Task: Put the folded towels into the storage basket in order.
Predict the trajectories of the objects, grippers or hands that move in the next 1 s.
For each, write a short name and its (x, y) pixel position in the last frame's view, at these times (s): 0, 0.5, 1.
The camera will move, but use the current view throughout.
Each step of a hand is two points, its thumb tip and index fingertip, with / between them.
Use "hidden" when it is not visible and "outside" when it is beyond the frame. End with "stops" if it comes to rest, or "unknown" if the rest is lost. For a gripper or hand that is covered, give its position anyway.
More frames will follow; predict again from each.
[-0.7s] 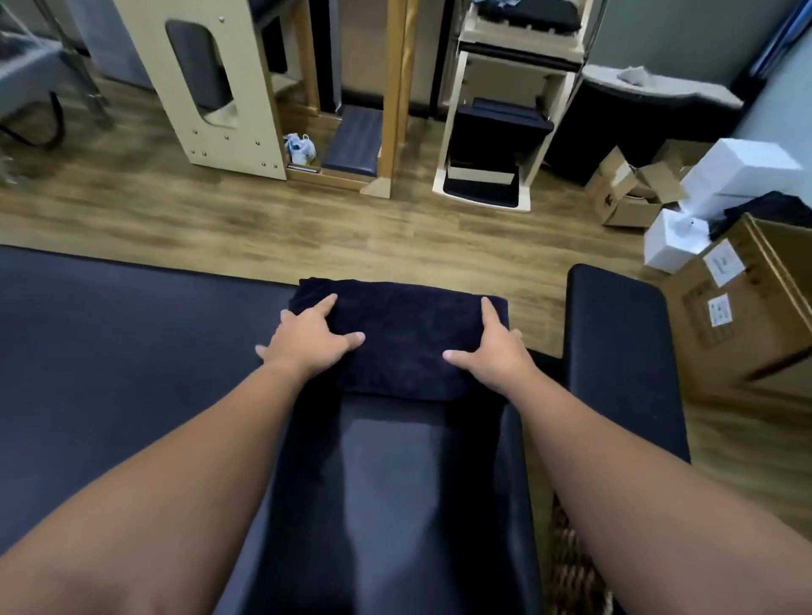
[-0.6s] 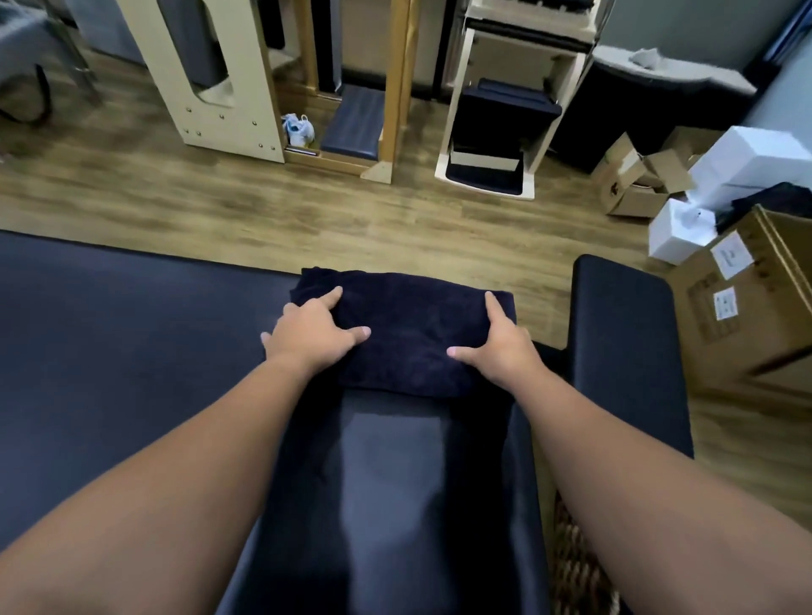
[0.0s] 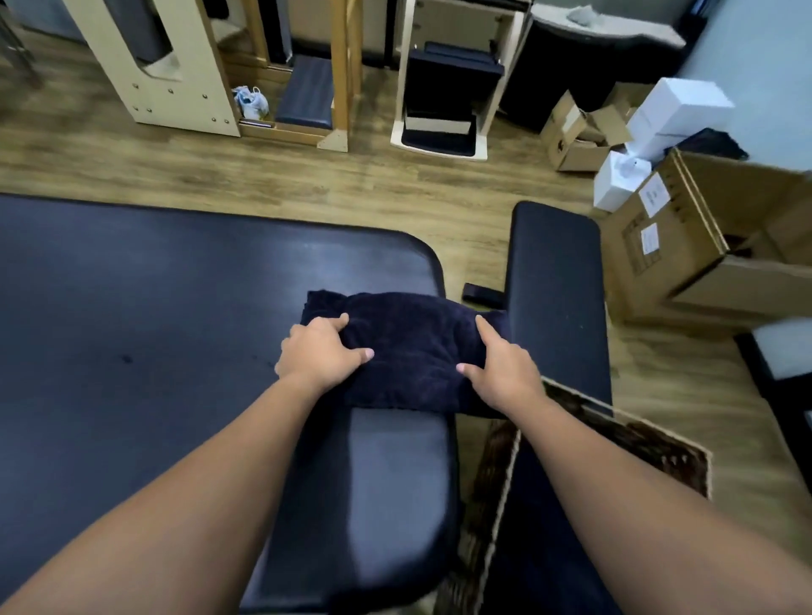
folded dark navy towel: (406, 351) (610, 596) outside
left hand: (377, 349)/(345, 314) (572, 580)/(549, 518) outside/(551, 569)
right hand: (459, 362)/(481, 314) outside/(687, 563) outside/(647, 606)

